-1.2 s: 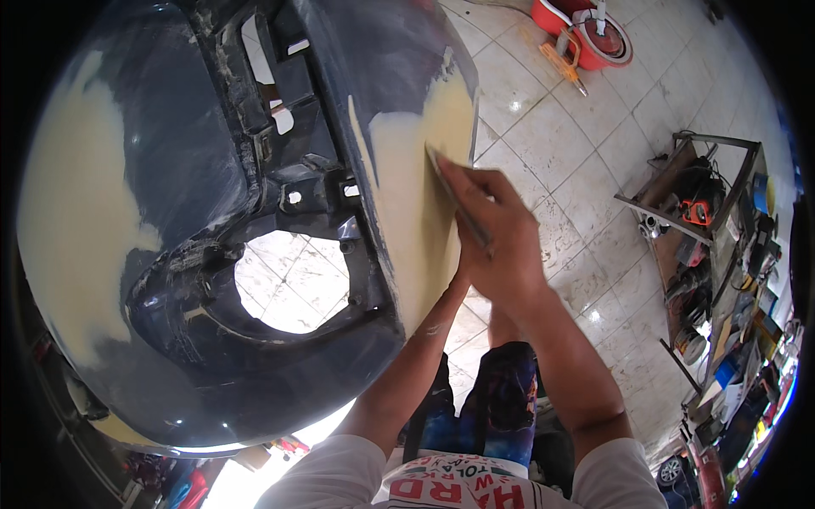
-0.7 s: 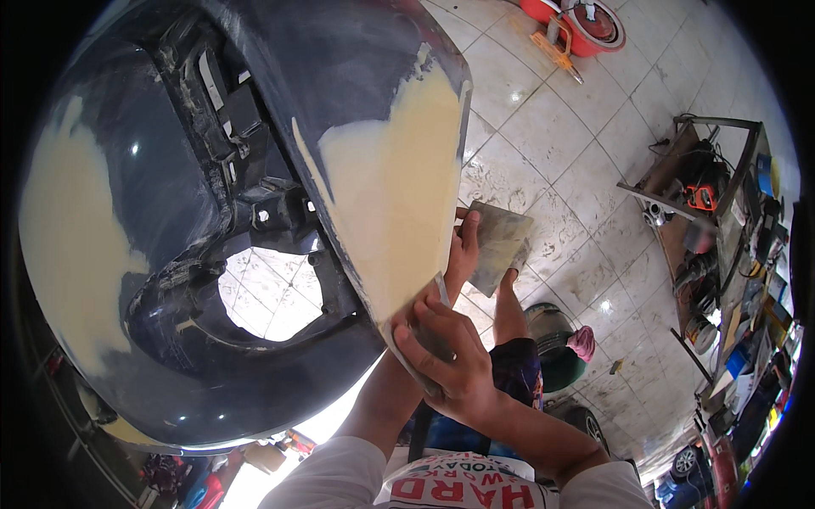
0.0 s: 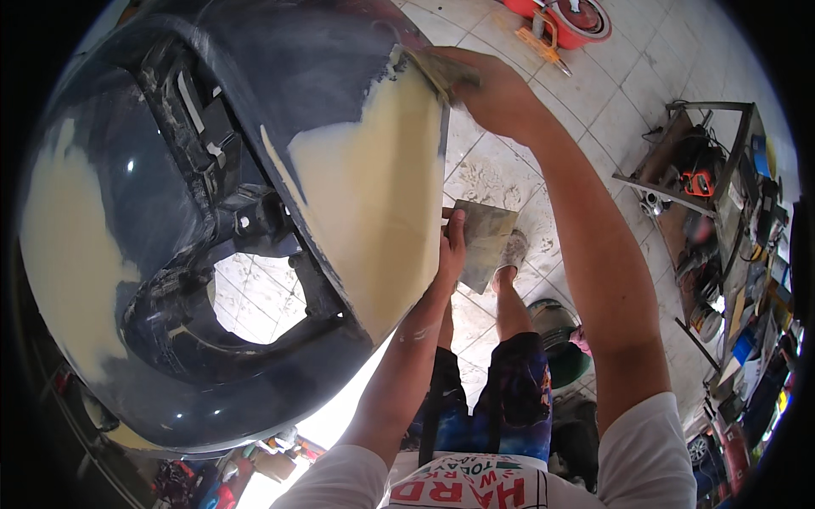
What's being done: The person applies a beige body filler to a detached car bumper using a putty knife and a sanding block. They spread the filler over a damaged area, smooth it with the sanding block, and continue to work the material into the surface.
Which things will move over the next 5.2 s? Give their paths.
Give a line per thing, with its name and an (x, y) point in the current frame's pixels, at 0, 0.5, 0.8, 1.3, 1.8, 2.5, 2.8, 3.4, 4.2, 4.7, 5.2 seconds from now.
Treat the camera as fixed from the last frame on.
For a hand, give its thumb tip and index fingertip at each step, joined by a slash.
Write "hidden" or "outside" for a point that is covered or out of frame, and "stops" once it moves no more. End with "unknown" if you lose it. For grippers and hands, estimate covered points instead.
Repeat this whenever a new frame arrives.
metal filler spreader blade: (439, 73) (408, 153) (407, 259) (444, 348) (535, 309) (465, 127) (452, 132) (447, 165) (448, 208) (449, 243) (486, 313)
filler-smeared metal plate: (481, 242) (479, 271) (490, 237) (470, 254) (496, 292) (462, 298) (462, 300) (463, 306) (463, 305) (458, 321) (436, 295)
left hand: (457, 212)/(451, 219) (465, 214)/(455, 213) (458, 220)/(449, 225) (454, 238)/(442, 229) (482, 282)/(477, 261) (451, 292)/(429, 275) (453, 292)/(440, 281) (458, 298)/(403, 259) (455, 296)/(410, 254) (452, 306)/(444, 287) (434, 301)/(428, 288)
right hand: (458, 84)/(430, 50) (426, 175)/(384, 119) (420, 296)/(379, 250) (453, 386)/(428, 364) (527, 322)/(541, 295) (489, 155)/(450, 105) (480, 160)/(435, 111) (458, 173)/(423, 147) (451, 239)/(421, 215) (448, 275)/(421, 261) (486, 338)/(466, 321)

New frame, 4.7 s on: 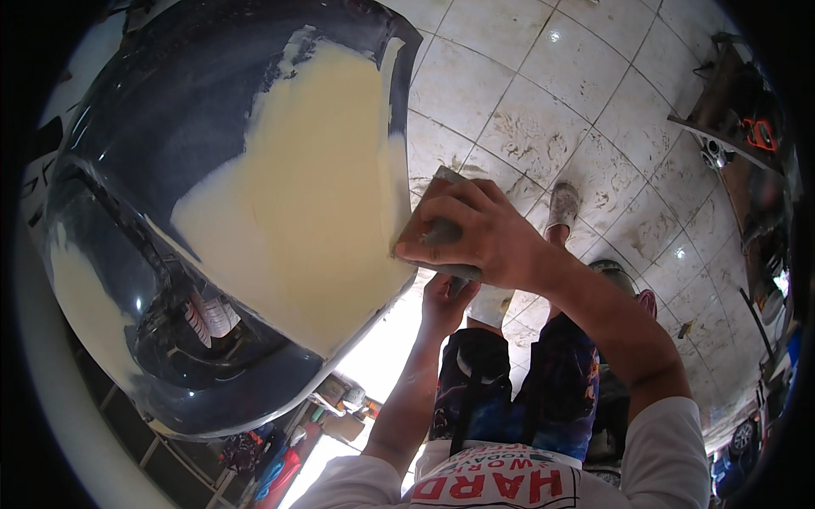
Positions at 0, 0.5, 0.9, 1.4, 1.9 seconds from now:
metal filler spreader blade: (439, 227) (498, 302) (566, 296) (565, 304) (603, 271)
filler-smeared metal plate: (484, 300) (459, 271) (514, 298) (538, 282) (540, 291)
left hand: (476, 284)/(468, 262) (456, 279)/(452, 264) (493, 288)/(489, 272) (526, 294)/(519, 276) (515, 278)/(510, 258)
right hand: (446, 263)/(402, 254) (501, 329)/(469, 315) (560, 317)/(552, 297) (555, 335)/(541, 317) (589, 304)/(577, 283)

